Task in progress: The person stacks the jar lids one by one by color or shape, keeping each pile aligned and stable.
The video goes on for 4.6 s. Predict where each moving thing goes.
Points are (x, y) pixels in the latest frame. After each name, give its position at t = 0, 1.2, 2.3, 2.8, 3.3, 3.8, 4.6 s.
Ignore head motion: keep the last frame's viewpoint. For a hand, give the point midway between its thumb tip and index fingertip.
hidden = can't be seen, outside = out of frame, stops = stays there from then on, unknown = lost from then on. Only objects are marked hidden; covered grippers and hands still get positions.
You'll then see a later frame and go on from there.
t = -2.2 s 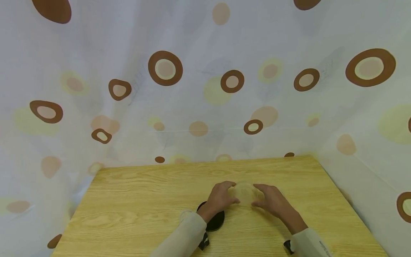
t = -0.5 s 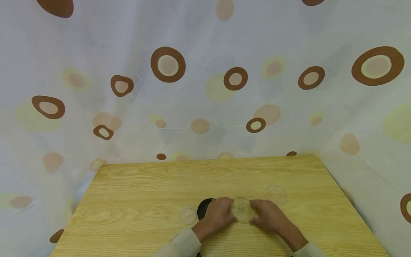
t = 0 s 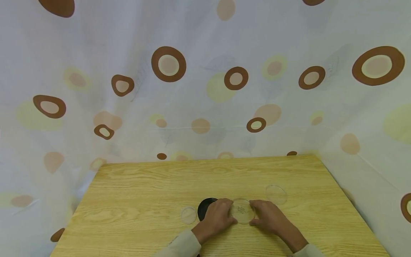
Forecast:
left hand: (239, 208) (254, 201) (263, 193) (268, 192) (268, 191) (272, 193) (272, 193)
right hand: (253, 210) (274, 204) (288, 194) (289, 192) (289, 191) (286, 191) (285, 192)

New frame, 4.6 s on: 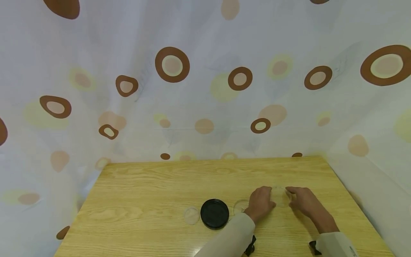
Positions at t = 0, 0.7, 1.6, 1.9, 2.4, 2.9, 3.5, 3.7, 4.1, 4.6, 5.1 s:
clear round lid: (280, 196) (279, 197) (271, 200) (267, 199) (261, 200) (252, 205) (249, 207) (248, 208) (246, 210) stops
left hand: (276, 195) (275, 193) (266, 196) (263, 195) (257, 196) (250, 200) (245, 202) (244, 204) (243, 206) stops
right hand: (289, 194) (289, 196) (280, 198) (276, 199) (271, 200) (264, 203) (259, 204) (258, 205) (256, 206) stops

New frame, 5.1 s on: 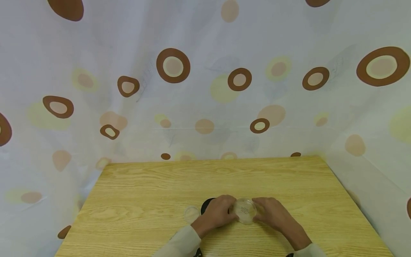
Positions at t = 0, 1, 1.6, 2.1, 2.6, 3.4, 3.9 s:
left hand: (241, 206) (224, 194) (211, 195) (202, 196) (196, 202) (195, 209) (194, 210)

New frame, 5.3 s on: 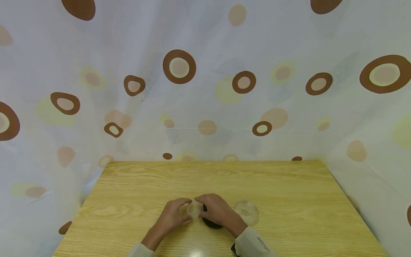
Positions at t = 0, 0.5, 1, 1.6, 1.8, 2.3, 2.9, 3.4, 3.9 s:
small translucent lid: (195, 209) (201, 206) (209, 205) (219, 203) (220, 204) (228, 203) (236, 204) (242, 207) (245, 209)
left hand: (197, 206) (203, 203) (210, 201) (220, 199) (222, 199) (229, 199) (237, 201) (242, 203) (245, 206)
right hand: (202, 205) (207, 203) (214, 201) (225, 199) (227, 199) (234, 199) (242, 200) (248, 202) (251, 206)

